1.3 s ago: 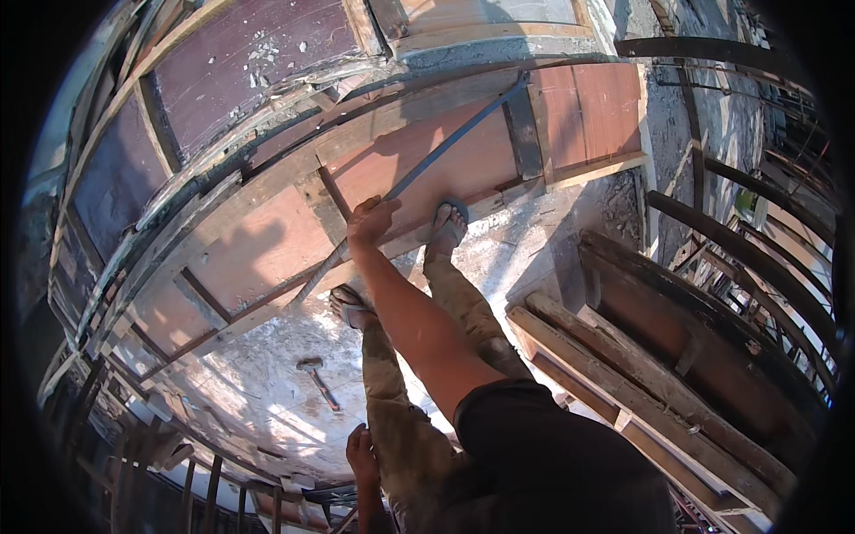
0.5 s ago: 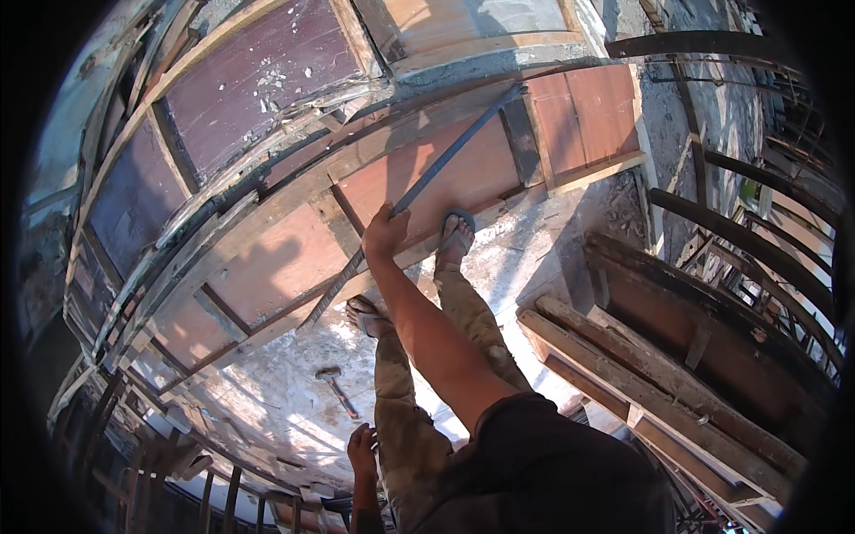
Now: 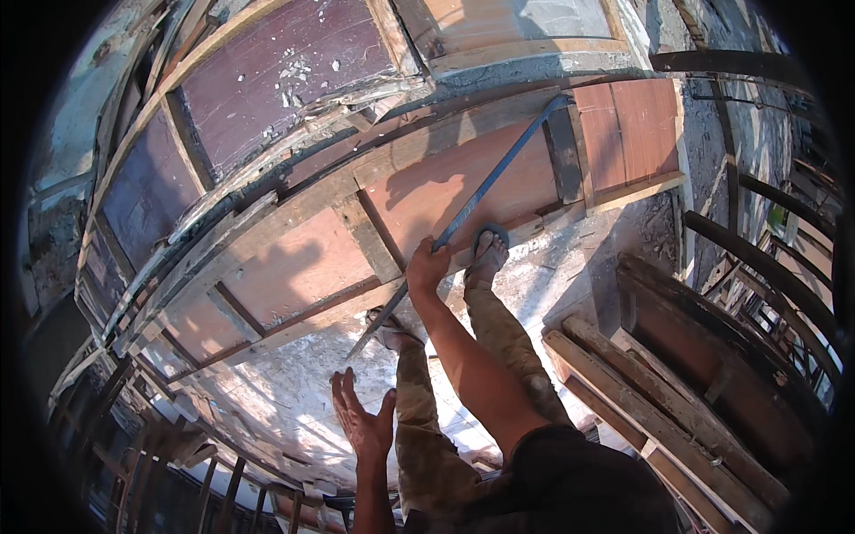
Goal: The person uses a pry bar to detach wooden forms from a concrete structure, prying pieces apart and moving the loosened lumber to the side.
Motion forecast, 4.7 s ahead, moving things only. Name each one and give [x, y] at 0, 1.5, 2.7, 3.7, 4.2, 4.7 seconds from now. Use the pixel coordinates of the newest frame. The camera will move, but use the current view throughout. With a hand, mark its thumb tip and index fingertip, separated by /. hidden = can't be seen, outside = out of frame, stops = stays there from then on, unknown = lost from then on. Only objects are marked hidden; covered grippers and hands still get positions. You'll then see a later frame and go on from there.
long blue steel pry bar: [452, 230] [490, 235] [467, 202] [475, 207] [464, 216] [473, 257]
left hand: [384, 399]/[344, 376] [426, 358]/[409, 368] [390, 294]/[380, 293] [390, 313]/[376, 304] [390, 321]/[376, 318] [415, 371]/[398, 384]
right hand: [429, 239]/[432, 241] [469, 244]/[461, 266] [434, 218]/[424, 230] [437, 220]/[430, 235] [438, 223]/[424, 240] [455, 243]/[455, 266]

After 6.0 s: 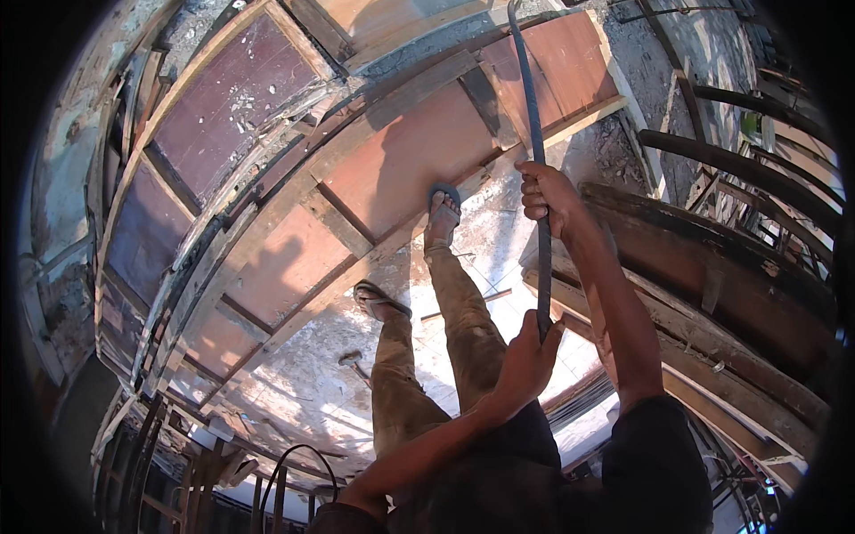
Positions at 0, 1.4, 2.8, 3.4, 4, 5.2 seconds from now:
long blue steel pry bar: [540, 160] [602, 144] [601, 153] [605, 150] [580, 275] [563, 185]
left hand: [563, 328]/[549, 334] [476, 303]/[468, 301] [418, 327]/[415, 323] [441, 317]/[436, 313] [425, 336]/[420, 331] [424, 328]/[418, 327]
right hand: [522, 164]/[538, 177] [599, 152]/[610, 154] [582, 143]/[598, 158] [597, 161]/[608, 175] [574, 286]/[579, 296] [565, 211]/[579, 227]

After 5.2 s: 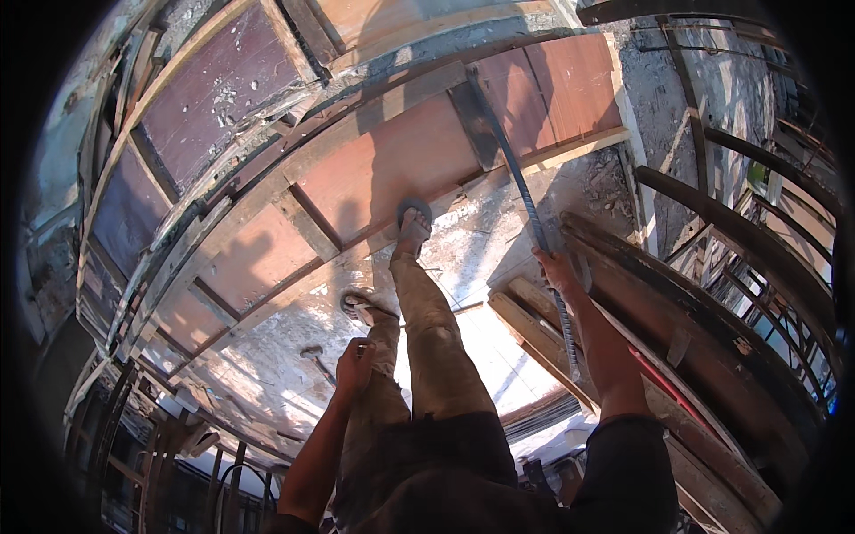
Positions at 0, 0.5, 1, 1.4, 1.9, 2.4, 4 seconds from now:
long blue steel pry bar: [534, 220] [463, 187] [462, 181] [505, 185] [516, 223] [493, 385] [338, 417]
left hand: [372, 347]/[367, 343] [356, 330]/[352, 330] [354, 319]/[349, 318] [361, 331]/[357, 331] [370, 340]/[365, 340] [353, 362]/[350, 358] [339, 425]/[370, 368]
right hand: [532, 249]/[544, 267] [448, 238]/[451, 251] [437, 230]/[439, 242] [506, 245]/[509, 253] [493, 255]/[500, 274] [480, 390]/[491, 398] [411, 483]/[427, 478]

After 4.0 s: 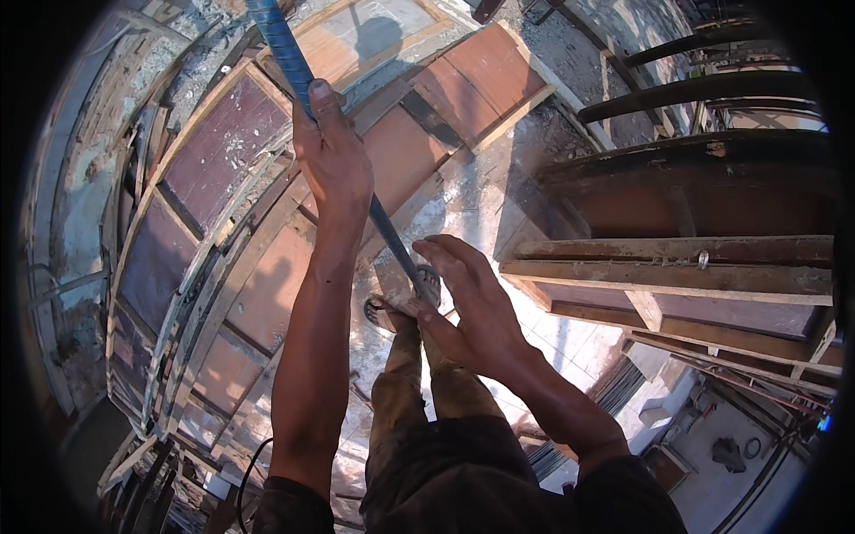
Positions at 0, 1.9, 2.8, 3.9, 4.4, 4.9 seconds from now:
long blue steel pry bar: [341, 160] [577, 208] [491, 242] [592, 132] [599, 115] [559, 162]
left hand: [339, 89]/[359, 106] [443, 357]/[422, 352] [431, 369]/[412, 363] [436, 317]/[418, 316] [445, 324]/[429, 322] [440, 316]/[431, 316]
right hand: [431, 304]/[434, 248] [583, 218]/[596, 233] [476, 245]/[484, 257] [597, 141]/[616, 141] [614, 117]/[622, 116] [542, 174]/[557, 175]

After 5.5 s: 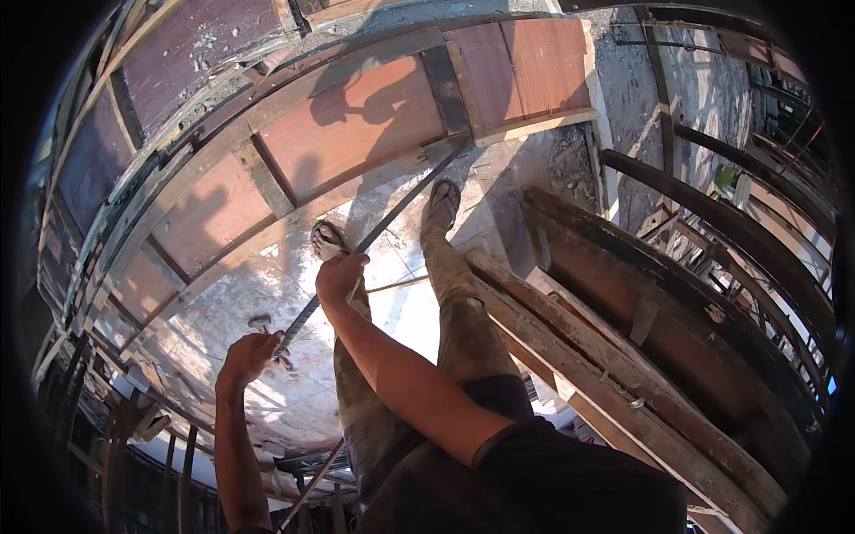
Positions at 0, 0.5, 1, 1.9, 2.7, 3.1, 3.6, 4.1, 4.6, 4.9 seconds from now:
long blue steel pry bar: [363, 247] [397, 270] [618, 242] [664, 216] [645, 220] [633, 208] [650, 132] [653, 145] [566, 235] [425, 246]
left hand: [286, 340]/[281, 355] [358, 381]/[341, 394] [683, 304]/[678, 337] [725, 242]/[715, 246] [563, 270]/[549, 231] [599, 311]/[619, 250] [397, 306]/[381, 280] [444, 298]/[430, 275] [604, 332]/[587, 221] [373, 373]/[359, 329]
right hand: [341, 252]/[362, 258] [371, 285]/[388, 287] [579, 235]/[591, 241] [695, 213]/[677, 216] [691, 221]/[673, 236] [670, 188]/[650, 205] [699, 119]/[690, 124] [697, 130]/[690, 144] [547, 218]/[535, 230] [372, 254]/[391, 265]

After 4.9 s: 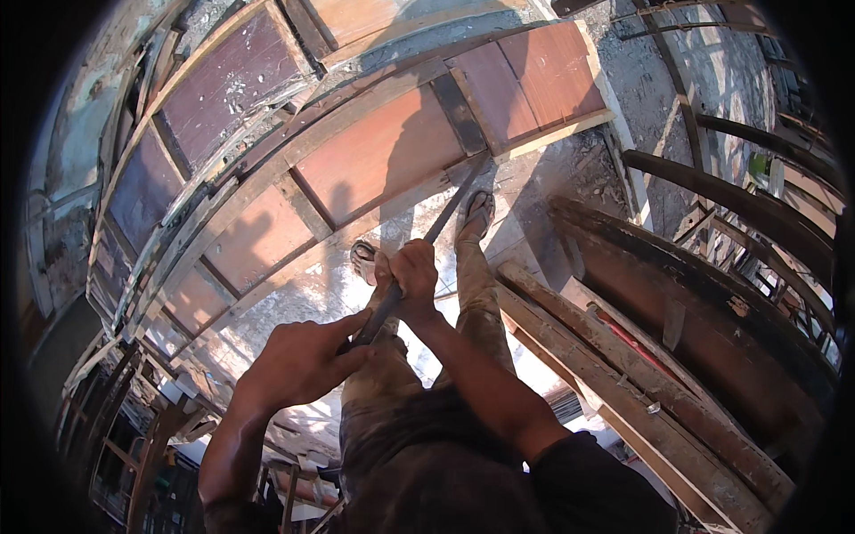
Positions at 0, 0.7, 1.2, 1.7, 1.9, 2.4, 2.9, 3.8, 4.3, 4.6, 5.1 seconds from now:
long blue steel pry bar: [418, 254] [428, 279] [649, 136] [627, 137] [634, 122] [638, 100] [639, 119] [385, 231] [374, 228] [371, 230] [526, 193]
short reddish plywood form panel: [529, 84] [529, 84] [529, 84] [529, 84] [529, 84] [529, 84] [529, 84] [555, 81] [582, 89] [588, 88] [542, 83]
left hand: [367, 357]/[362, 323] [397, 371]/[381, 362] [481, 333]/[473, 312] [484, 305]/[475, 288] [479, 307]/[470, 290] [468, 288]/[455, 277] [524, 204]/[509, 186] [334, 297]/[314, 301] [313, 285]/[306, 288] [315, 281]/[309, 285] [462, 375]/[444, 323]
right hand: [378, 263]/[393, 272] [394, 324]/[400, 318] [683, 100]/[668, 138] [637, 105]/[631, 140] [660, 90]/[655, 116] [685, 72]/[680, 85] [658, 87]/[658, 110] [345, 263]/[346, 256] [330, 266]/[326, 257] [331, 268]/[331, 259] [537, 189]/[536, 197]

